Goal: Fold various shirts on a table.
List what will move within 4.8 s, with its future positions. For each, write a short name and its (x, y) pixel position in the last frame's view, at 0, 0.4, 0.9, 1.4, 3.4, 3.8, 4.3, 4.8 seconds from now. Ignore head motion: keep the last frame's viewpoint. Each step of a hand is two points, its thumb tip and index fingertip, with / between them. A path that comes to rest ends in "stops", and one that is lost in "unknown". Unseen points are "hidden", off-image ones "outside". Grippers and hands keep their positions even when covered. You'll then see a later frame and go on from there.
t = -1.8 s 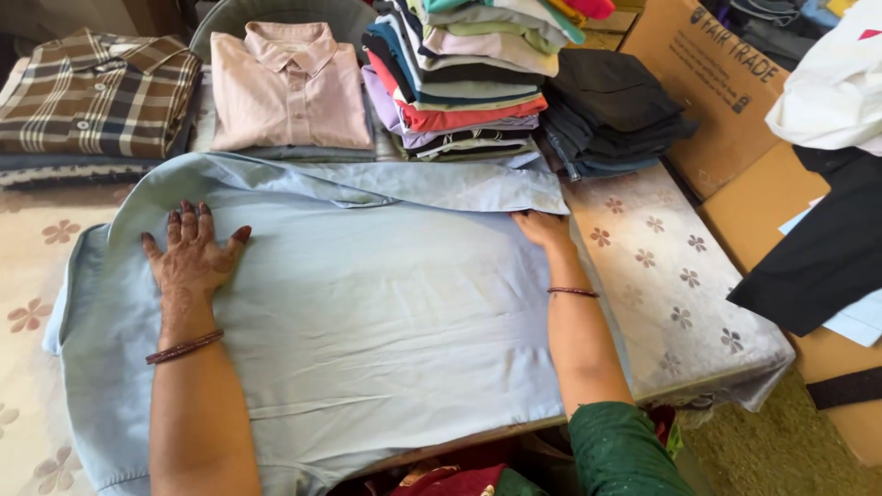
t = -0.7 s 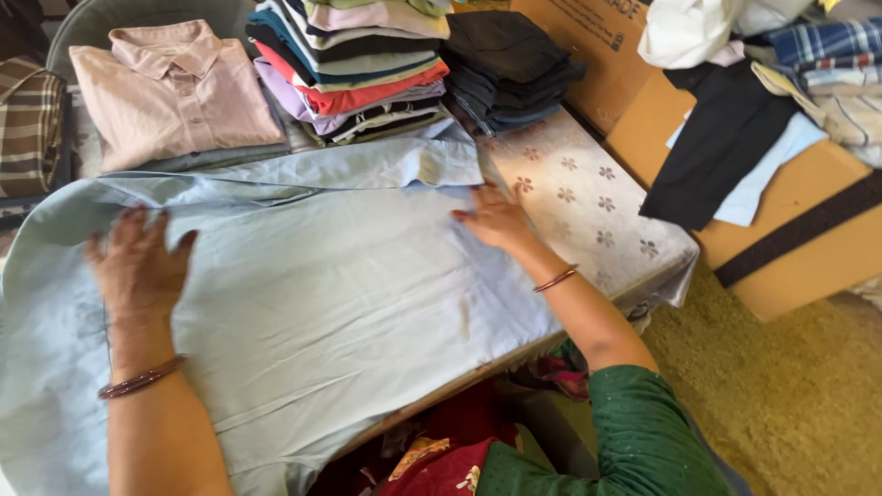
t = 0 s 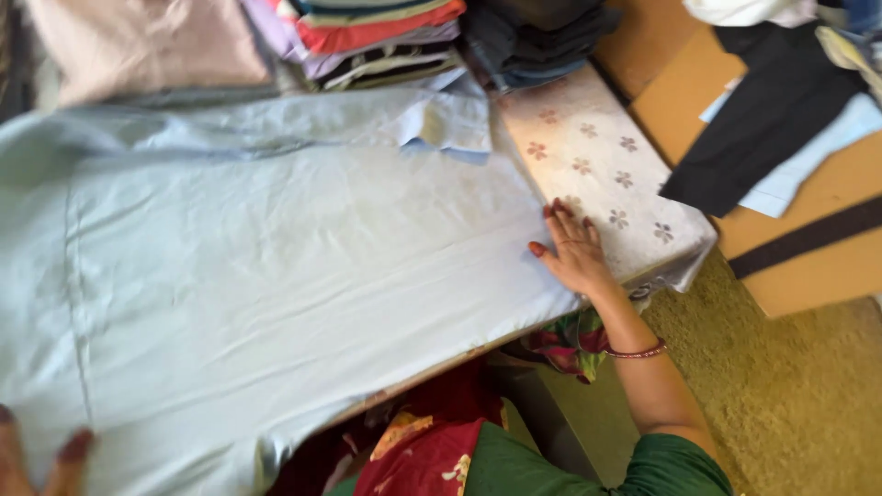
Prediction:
light blue long-sleeved shirt: (276, 262) (261, 287) (301, 261) (310, 265) (243, 228) (237, 217) (223, 216) (224, 216)
left hand: (147, 396)/(80, 365) outside (258, 495)/(233, 480) outside (3, 328)/outside (261, 305)/(245, 263) (272, 312)/(249, 250) (265, 307)/(226, 240)
right hand: (532, 246)/(547, 209) (502, 338)/(496, 300) (560, 291)/(550, 282) (566, 273)/(551, 266) (505, 198)/(524, 180) (404, 222)/(398, 204) (458, 164)/(480, 130) (298, 282)/(289, 224)

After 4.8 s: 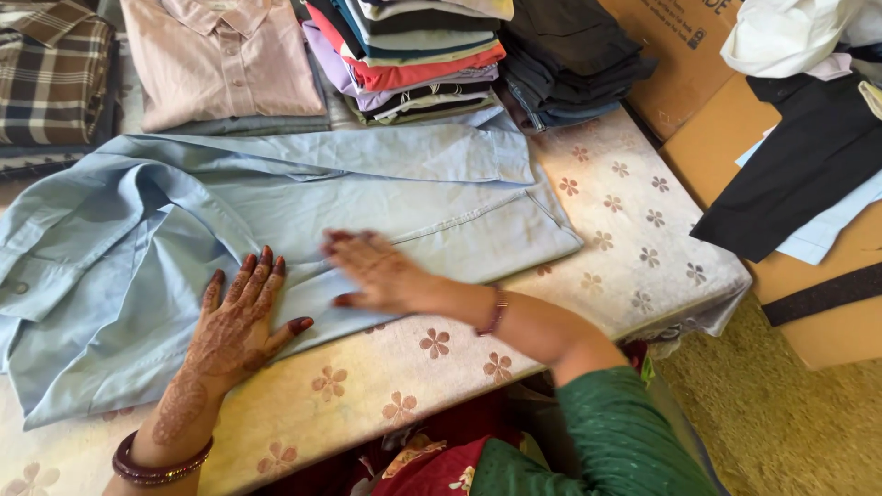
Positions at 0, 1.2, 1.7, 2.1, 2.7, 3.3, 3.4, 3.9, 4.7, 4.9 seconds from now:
light blue long-sleeved shirt: (276, 234) (287, 223) (298, 235) (295, 223) (273, 256) (296, 245) (287, 246) (291, 246) (294, 253) (313, 253)
left hand: (308, 322)/(276, 258) (312, 323)/(274, 256) (322, 318)/(281, 254) (317, 324)/(278, 258) (312, 332)/(275, 267) (300, 326)/(279, 290) (303, 324)/(281, 291) (305, 336)/(272, 323) (211, 325)/(189, 300) (208, 316)/(182, 294)
right hand: (339, 300)/(332, 243) (463, 240)/(477, 199) (449, 196)/(456, 161) (119, 299)/(99, 257) outside (547, 168)/(536, 163) (539, 166)/(524, 166) (518, 207)/(520, 179) (534, 232)/(535, 203) (525, 222)/(530, 195)

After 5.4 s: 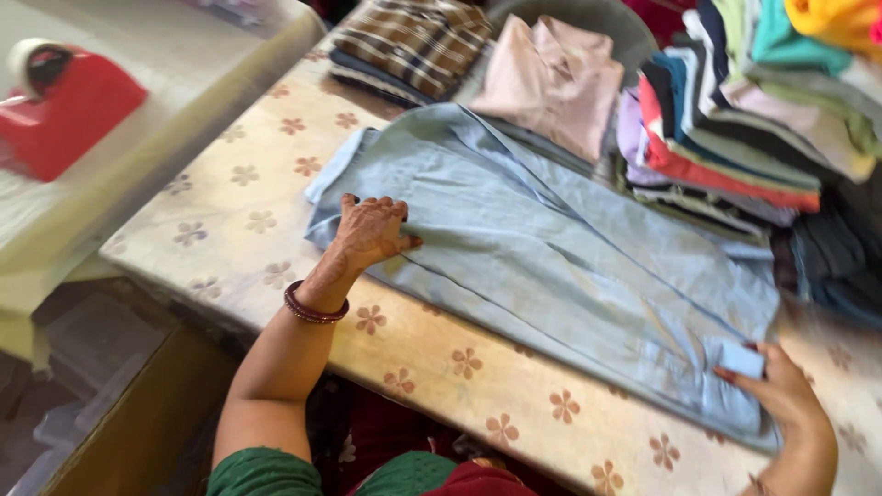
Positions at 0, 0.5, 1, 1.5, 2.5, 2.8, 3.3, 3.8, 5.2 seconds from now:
light blue long-sleeved shirt: (537, 262) (546, 258) (544, 262) (518, 240) (529, 233) (521, 234) (520, 232) (516, 233) (536, 256)
left hand: (417, 241)/(402, 217) (360, 249)/(348, 210) (346, 246)/(339, 220) (345, 232)/(349, 207) (502, 293)/(523, 251) (488, 247)/(487, 215) (483, 268)/(486, 257) (475, 231)/(472, 207) (550, 242)/(538, 222)
right hand: (723, 374)/(746, 351) (717, 373)/(745, 352) (711, 402)/(719, 366) (716, 406)/(724, 371) (589, 325)/(609, 280) (646, 301)/(661, 286) (541, 229)/(549, 241) (539, 215)/(548, 208) (716, 271)/(720, 265)

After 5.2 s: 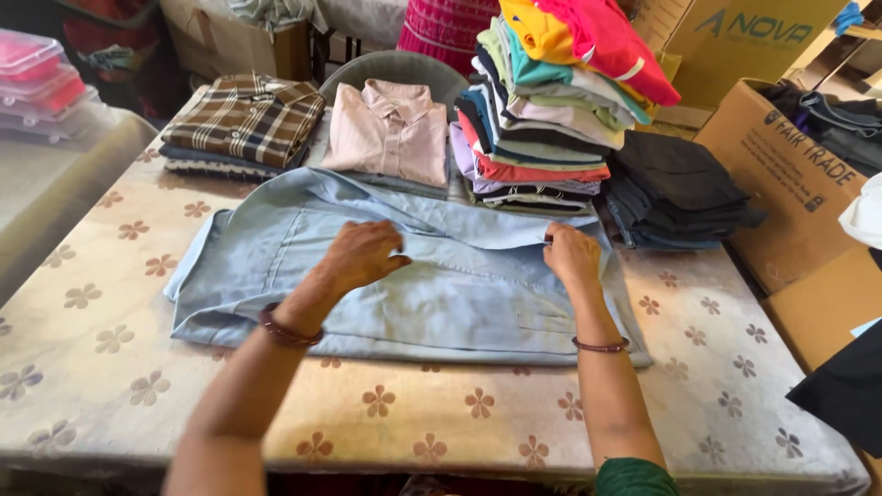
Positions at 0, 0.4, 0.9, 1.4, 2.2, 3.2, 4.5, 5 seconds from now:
light blue long-sleeved shirt: (407, 282) (381, 278) (389, 284) (376, 287) (388, 295) (421, 286) (417, 284) (396, 281)
left hand: (409, 266)/(396, 251) (471, 236)/(465, 195) (390, 173)/(350, 120) (338, 177)/(308, 127) unknown
right hand: (553, 244)/(554, 238) (544, 219)/(542, 200) (551, 256)/(547, 238) (564, 242)/(567, 241) (607, 244)/(620, 248) (610, 250)/(623, 246) (603, 275)/(621, 253) (527, 221)/(538, 208)

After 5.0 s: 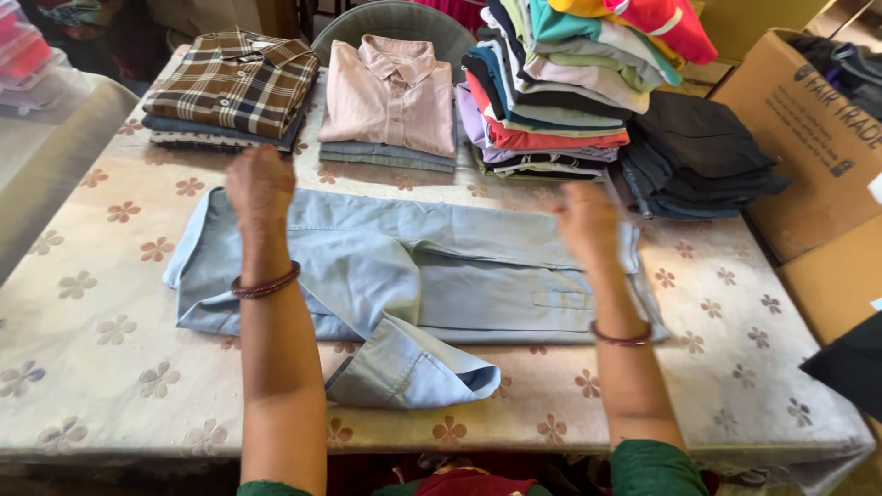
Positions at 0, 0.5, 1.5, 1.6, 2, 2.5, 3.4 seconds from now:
light blue long-sleeved shirt: (413, 269) (402, 269) (409, 279) (411, 284) (409, 291) (402, 275) (402, 290)
left hand: (286, 165)/(274, 179) (312, 185)/(271, 171) (330, 227)/(304, 192) (334, 247)/(312, 220) (330, 258)/(322, 238) (315, 238)/(309, 249) (316, 225)/(308, 216)
right hand: (554, 205)/(566, 191) (402, 217)/(397, 201) (461, 327)/(461, 294) (436, 378)/(428, 330) (400, 455)/(362, 471) (654, 187)/(680, 172) (634, 255)/(633, 250)

